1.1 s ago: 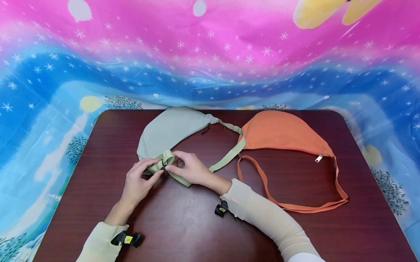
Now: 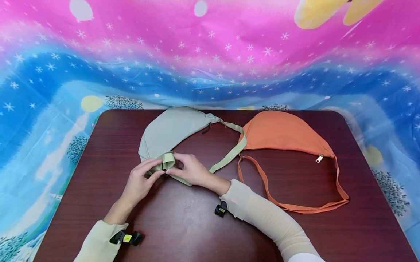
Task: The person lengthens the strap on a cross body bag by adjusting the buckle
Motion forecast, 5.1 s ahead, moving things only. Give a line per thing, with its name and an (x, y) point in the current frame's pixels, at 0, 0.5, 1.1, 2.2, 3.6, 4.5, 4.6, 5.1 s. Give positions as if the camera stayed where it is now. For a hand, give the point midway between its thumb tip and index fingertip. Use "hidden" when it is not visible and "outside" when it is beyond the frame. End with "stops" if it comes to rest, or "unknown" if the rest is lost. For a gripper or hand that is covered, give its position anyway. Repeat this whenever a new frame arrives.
left hand: (164, 167) (163, 167) (157, 164) (154, 163) (148, 164) (143, 165) stops
right hand: (167, 168) (169, 167) (179, 168) (188, 171) (202, 175) (214, 173) stops

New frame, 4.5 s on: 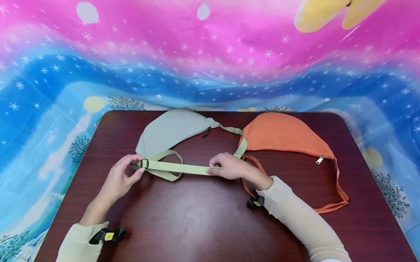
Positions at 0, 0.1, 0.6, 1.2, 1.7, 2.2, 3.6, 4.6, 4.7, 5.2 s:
left hand: (145, 165) (144, 165) (146, 166) (153, 178) (140, 164) (141, 170) (120, 151) (119, 149) stops
right hand: (215, 173) (216, 173) (214, 174) (209, 185) (202, 187) (197, 189) (210, 212) (196, 205) (191, 204) (173, 208)

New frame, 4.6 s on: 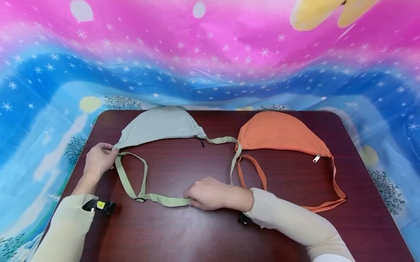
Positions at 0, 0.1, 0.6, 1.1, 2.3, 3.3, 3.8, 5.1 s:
left hand: (116, 149) (116, 148) (115, 147) (116, 149) (116, 145) (176, 150) (214, 168) (277, 205)
right hand: (193, 205) (189, 204) (170, 208) (188, 210) (186, 206) (231, 188) (253, 194) (288, 206)

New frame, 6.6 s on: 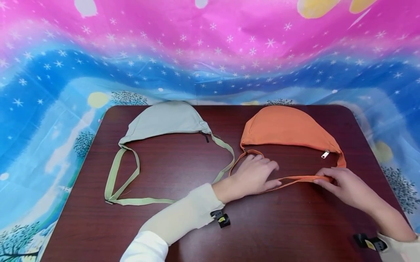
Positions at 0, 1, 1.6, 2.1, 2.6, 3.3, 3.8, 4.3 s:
left hand: (282, 177) (301, 162) (322, 167) (322, 168) (326, 167) (321, 166) (327, 166) (329, 167)
right hand: (319, 184) (327, 168) (331, 166) (331, 166) (335, 166) stops

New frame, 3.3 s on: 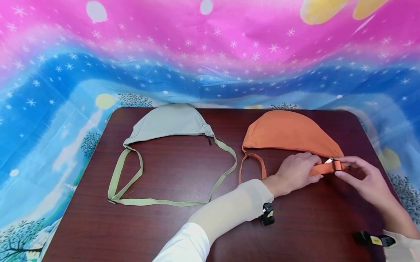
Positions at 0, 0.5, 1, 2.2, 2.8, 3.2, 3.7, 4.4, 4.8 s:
left hand: (325, 171) (330, 171) (332, 173) (334, 171) (322, 173) (324, 172) (332, 169) (335, 169) (329, 171)

